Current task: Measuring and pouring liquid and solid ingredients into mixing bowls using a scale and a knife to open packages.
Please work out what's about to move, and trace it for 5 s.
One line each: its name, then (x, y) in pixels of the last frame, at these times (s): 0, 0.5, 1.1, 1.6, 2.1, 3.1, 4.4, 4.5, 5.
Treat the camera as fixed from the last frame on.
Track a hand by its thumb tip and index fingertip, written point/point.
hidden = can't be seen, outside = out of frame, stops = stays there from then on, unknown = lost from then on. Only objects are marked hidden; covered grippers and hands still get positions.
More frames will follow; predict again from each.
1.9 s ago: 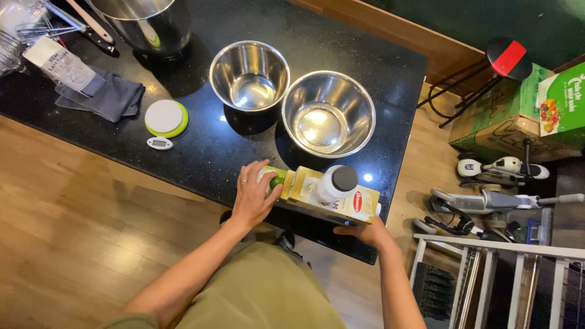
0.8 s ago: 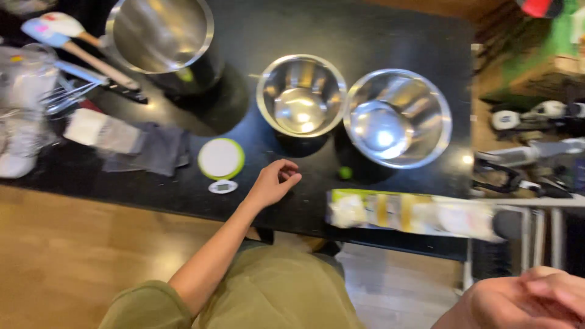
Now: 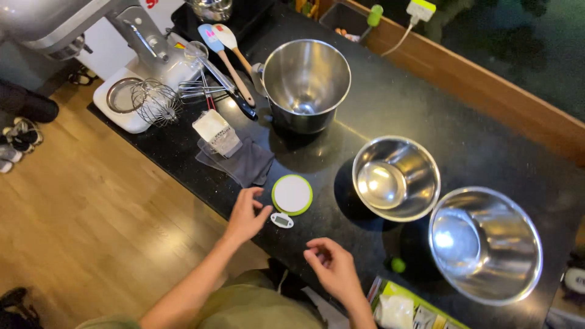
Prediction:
clear bottle with black cap: outside outside outside outside outside (439, 255) (427, 249) stops
small steel bowl: (396, 179) (396, 179) (396, 179) (396, 179) (396, 179) (396, 179) (333, 191) (334, 193) (342, 184)
gray folded cloth: (242, 162) (242, 162) (262, 156) (241, 160) (232, 157) stops
clear container with white lid: (217, 133) (217, 133) (245, 133) (217, 135) (207, 134) stops
left hand: (269, 208)/(260, 189) (225, 183)/(210, 170) (231, 151)/(227, 146) (211, 154)/(206, 152) (260, 199)/(253, 185) (303, 205)/(300, 182) (295, 208)/(301, 193) (295, 202)/(303, 193) (297, 163)/(313, 179)
right hand: (308, 254)/(310, 246) (285, 201)/(291, 198) (298, 237)/(307, 236) (326, 246)/(334, 244) outside (420, 241)/(460, 269) (345, 226)/(349, 224) (347, 226)/(352, 222) (357, 217)/(349, 210)

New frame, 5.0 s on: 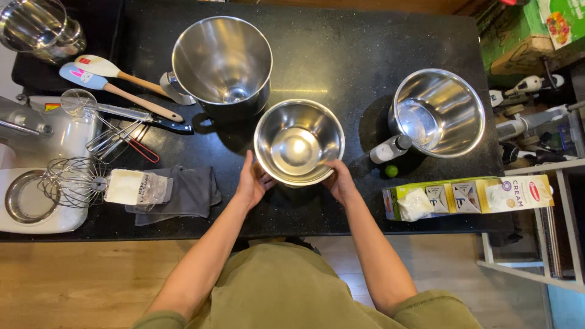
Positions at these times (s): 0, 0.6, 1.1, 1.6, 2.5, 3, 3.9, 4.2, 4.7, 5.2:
small steel bowl: (299, 143) (305, 139) (328, 83) (324, 88) stops
gold and white cream carton: (516, 195) (516, 195) (516, 195) (516, 195) (566, 202) (379, 187) (351, 181) (348, 183) (362, 180) (352, 176)
white screw cap: hidden hidden hidden hidden outside (388, 181) (351, 179) (332, 190) (311, 203) (308, 199)
white pull-ring seal: hidden hidden hidden hidden hidden hidden hidden (345, 178) (362, 182) hidden
left hand: (247, 151)/(271, 155) (229, 159)/(229, 159) (233, 160)/(235, 160) (313, 149)/(307, 143) (551, 217)/(566, 183) (367, 207)/(367, 175) (358, 183)/(340, 175) (344, 161)/(326, 180) (306, 198)/(306, 209) (341, 193)/(353, 153)
right hand: (328, 161)/(318, 159) (335, 157)/(331, 153) (342, 109)/(341, 108) (365, 147)/(370, 141) (483, 285)/(479, 284) (370, 202)/(406, 169) (331, 197)/(365, 166) (327, 196)/(369, 170) (360, 204)/(389, 157) (355, 184)/(361, 182)

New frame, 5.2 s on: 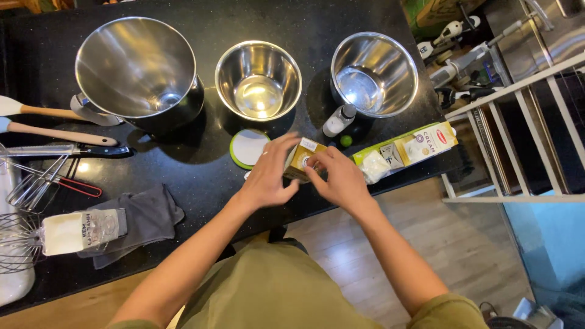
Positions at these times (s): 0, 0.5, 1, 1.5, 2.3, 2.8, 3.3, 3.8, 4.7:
left hand: (297, 180)/(297, 139) (311, 174)/(322, 134) (310, 173)/(320, 134) (311, 178)/(320, 135) (310, 166)/(318, 134) (318, 166)/(316, 134) (318, 175)/(318, 135) stops
right hand: (308, 168)/(313, 164) (304, 164)/(309, 157) (303, 169)/(307, 169) (306, 167)/(321, 174) (307, 168)/(318, 179) (319, 164)/(326, 173) (317, 162)/(324, 167) stops

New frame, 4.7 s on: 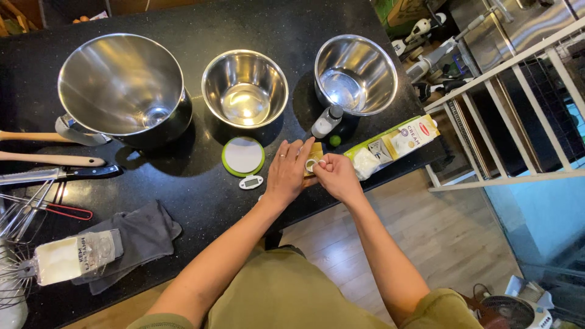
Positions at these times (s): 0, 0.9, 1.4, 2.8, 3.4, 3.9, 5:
gold and white cream carton: (311, 162) (311, 158) (307, 162) (307, 162) (338, 155) (329, 148) (204, 121)
white pull-ring seal: (314, 164) (355, 148) (300, 121) hidden hidden hidden hidden
left hand: (318, 178)/(311, 138) (323, 171)/(310, 135) (318, 189)/(292, 136) (271, 164)/(259, 157) (340, 169)/(305, 145) (335, 173)/(312, 123) (179, 177)/(170, 173)
right hand: (314, 165)/(322, 169) (361, 139)/(361, 152) (317, 114)/(304, 118) outside (350, 167)/(342, 149) (310, 188)/(304, 135) (222, 140)/(201, 87)

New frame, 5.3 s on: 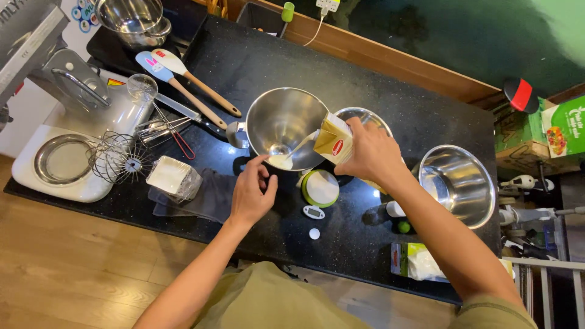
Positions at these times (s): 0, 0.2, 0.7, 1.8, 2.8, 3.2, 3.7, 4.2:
gold and white cream carton: (352, 151) (353, 148) (355, 143) (352, 133) (347, 126) stops
left hand: (275, 177)/(267, 156) (267, 175)/(252, 156) (286, 174)/(247, 145) (285, 166)/(251, 140) (284, 165)/(252, 140) stops
right hand: (338, 172)/(349, 125) (337, 169)/(348, 122) (337, 166)/(346, 119) (339, 160)/(339, 112) (334, 153)/(333, 106) (338, 154)/(337, 106) stops

